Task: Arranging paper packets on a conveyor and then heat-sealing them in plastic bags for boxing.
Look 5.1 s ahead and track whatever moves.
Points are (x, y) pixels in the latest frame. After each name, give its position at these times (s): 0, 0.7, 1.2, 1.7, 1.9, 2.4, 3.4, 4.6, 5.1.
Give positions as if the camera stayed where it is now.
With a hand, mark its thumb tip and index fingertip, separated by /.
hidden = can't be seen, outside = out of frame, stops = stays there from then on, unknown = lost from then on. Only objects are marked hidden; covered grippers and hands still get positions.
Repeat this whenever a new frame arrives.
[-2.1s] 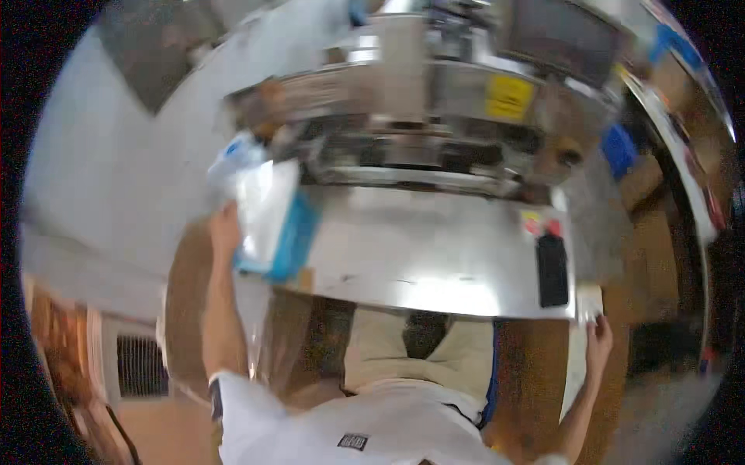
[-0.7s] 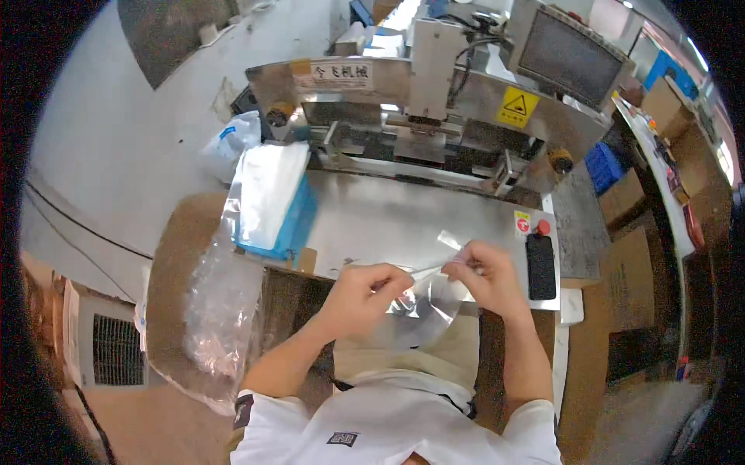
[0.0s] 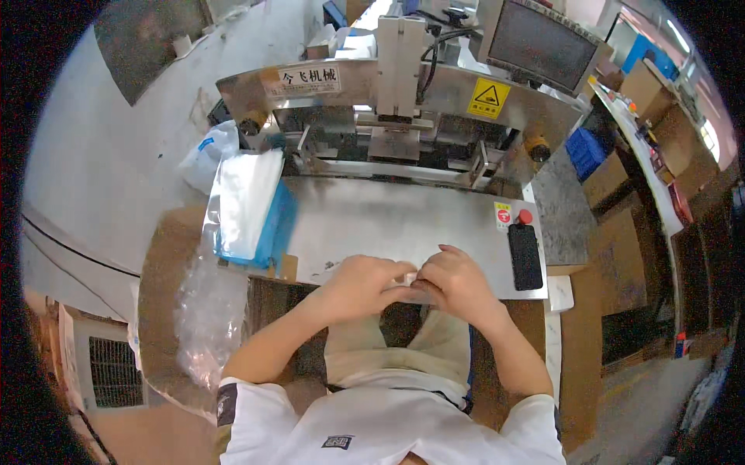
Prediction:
clear plastic bag: (407, 295) (384, 207) (402, 186) (385, 187) (389, 180) (398, 175) hidden hidden hidden
white paper packet: hidden hidden hidden hidden hidden hidden (390, 185) (540, 290) (536, 312)
left hand: (410, 289)/(416, 271) (374, 169)/(367, 176) (389, 181)/(381, 169) (411, 246)/(392, 222) (409, 245)/(389, 220) (395, 233)/(363, 208) (363, 190)/(348, 184) (389, 190)/(379, 185) (380, 186)/(374, 180)
right hand: (423, 287)/(430, 280) (424, 182)/(424, 181) (405, 163)/(410, 146) (400, 160)/(407, 141) (403, 154)/(409, 137) (411, 154)/(415, 143) (418, 195)/(430, 184) (560, 301)/(560, 290) (545, 325)/(534, 330)

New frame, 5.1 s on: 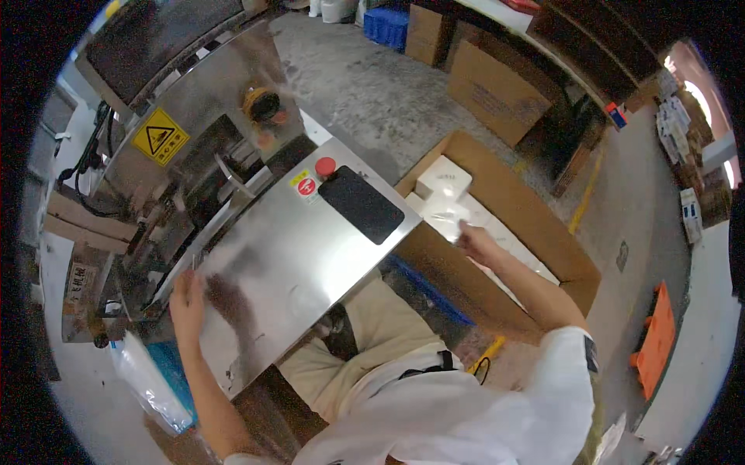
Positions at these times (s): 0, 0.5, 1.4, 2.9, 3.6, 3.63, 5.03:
clear plastic bag: hidden hidden (172, 365) (295, 358) (221, 290) (219, 284) (208, 259)
left hand: (198, 280)/(196, 274) (182, 447)/(180, 448) (183, 405)/(178, 392) (282, 357)/(278, 344) (185, 275)/(188, 278) (179, 262)/(183, 265) (259, 312)/(225, 307)
right hand: (463, 222)/(457, 233) (456, 203)/(452, 203) (267, 309)/(223, 235) (295, 339)/(294, 328) (223, 230)/(225, 226) (220, 220)/(222, 216) (190, 230)/(187, 209)

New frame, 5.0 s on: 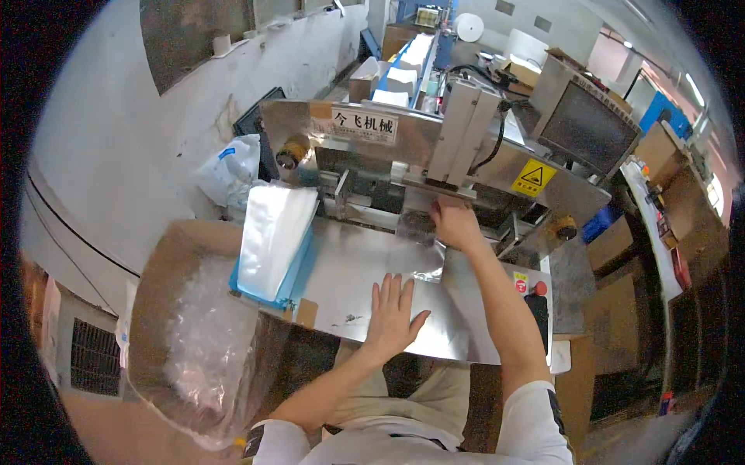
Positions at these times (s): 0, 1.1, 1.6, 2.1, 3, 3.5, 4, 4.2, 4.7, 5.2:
white paper packet: hidden (417, 248) (428, 262) (446, 325) (567, 404) (543, 384) (552, 386) stops
clear plastic bag: hidden hidden hidden hidden hidden hidden hidden (272, 236) (419, 335) (423, 370)
left hand: (428, 313)/(411, 283) (400, 272)/(373, 253) (406, 259)/(400, 253) (426, 303)/(422, 292) (424, 238)/(415, 236) (285, 232)/(290, 217) (249, 233)/(242, 225) (248, 220)/(244, 221) (407, 336)/(418, 326) (408, 349)/(403, 347)
right hand: (436, 215)/(445, 201) (452, 283)/(460, 267) (440, 281)/(463, 252) (462, 361)/(481, 336) (576, 409)/(571, 408) (552, 395)/(549, 397) (552, 376)/(554, 370) (567, 371)/(568, 363) (482, 330)/(507, 289) (455, 352)/(467, 349)

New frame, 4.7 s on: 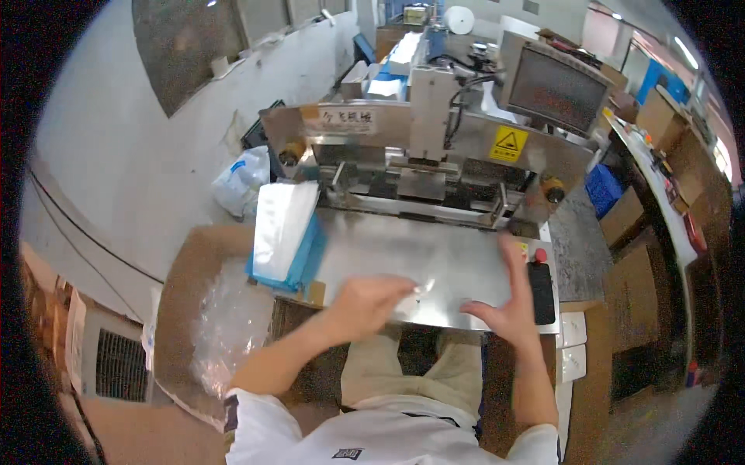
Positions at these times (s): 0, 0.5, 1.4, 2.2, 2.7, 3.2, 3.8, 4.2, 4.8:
clear plastic bag: (417, 295) (426, 335) (420, 269) (418, 225) (420, 218) (429, 214) hidden hidden hidden
white paper packet: hidden hidden hidden hidden hidden hidden (420, 225) (419, 226) (420, 268)
left hand: (404, 296)/(415, 287) (413, 317)/(410, 317) (404, 237)/(395, 241) (436, 286)/(421, 259) (433, 281)/(418, 256) (419, 268)/(388, 244) (410, 265)/(383, 242) (398, 220)/(384, 218) (412, 251)/(416, 252)
right hand: (478, 290)/(498, 248) (454, 314)/(464, 309) (456, 249)/(455, 252) (434, 203)/(439, 183) (437, 195)/(442, 181) (440, 190)/(444, 185) (471, 280)/(478, 259) (442, 236)/(454, 227) (431, 330)/(422, 315)

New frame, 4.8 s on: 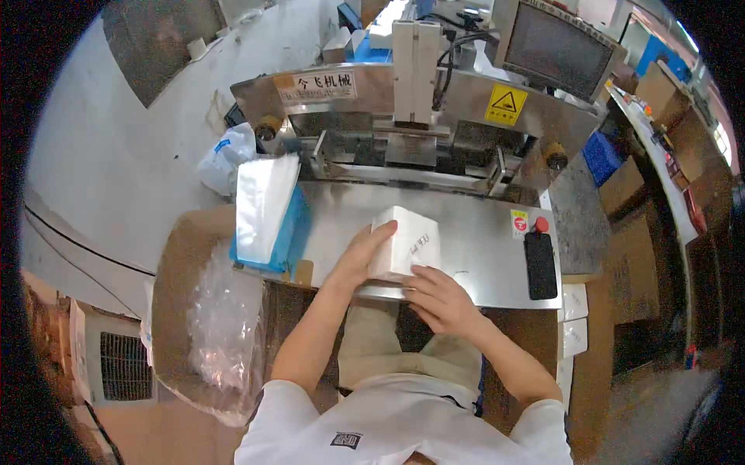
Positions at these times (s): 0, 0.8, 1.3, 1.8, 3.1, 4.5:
white paper packet: (406, 244) (597, 359) (543, 341) hidden (560, 340) (560, 340)
clear plastic bag: hidden hidden hidden (264, 194) (413, 259) (411, 201)
left hand: (396, 226)/(402, 226) (392, 184)/(378, 184) (312, 196)/(316, 194) (239, 201)/(233, 200) (388, 281)/(386, 264) (397, 153)/(402, 152)
right hand: (422, 309)/(411, 294) (600, 370)/(598, 369) (538, 360)/(531, 369) (579, 334)/(580, 326) (426, 306)/(432, 298) (434, 164)/(436, 161)

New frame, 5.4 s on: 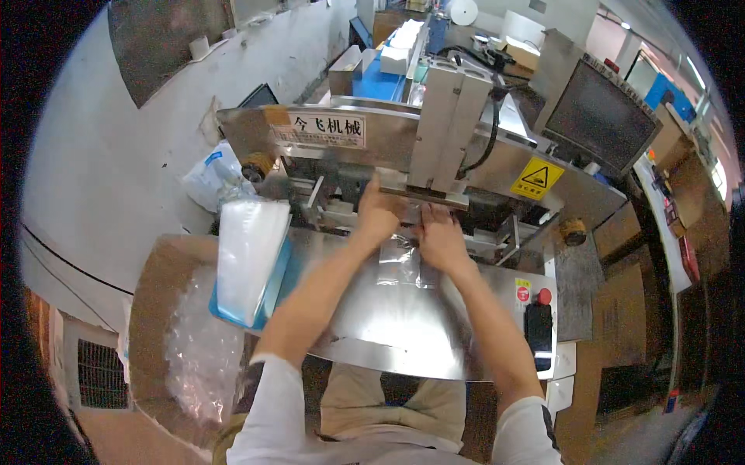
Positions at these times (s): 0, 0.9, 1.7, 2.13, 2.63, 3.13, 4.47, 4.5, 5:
white paper packet: hidden hidden (402, 266) (402, 266) (406, 293) (467, 408) (561, 425) (561, 425) hidden
left hand: (407, 218)/(400, 205) (416, 320)/(395, 292) (393, 310)/(359, 281) (371, 261)/(351, 244) (386, 278)/(375, 269) (427, 337)/(438, 301) (239, 268)/(226, 250) (251, 252)/(236, 235) (212, 229)/(212, 226)
right hand: (418, 231)/(426, 217) (418, 217)/(428, 194) (458, 286)/(466, 258) (440, 290)/(451, 268) (443, 294)/(440, 267) (494, 416)/(495, 386) (593, 403)/(594, 398) (595, 405)/(597, 399) (581, 365)/(587, 350)

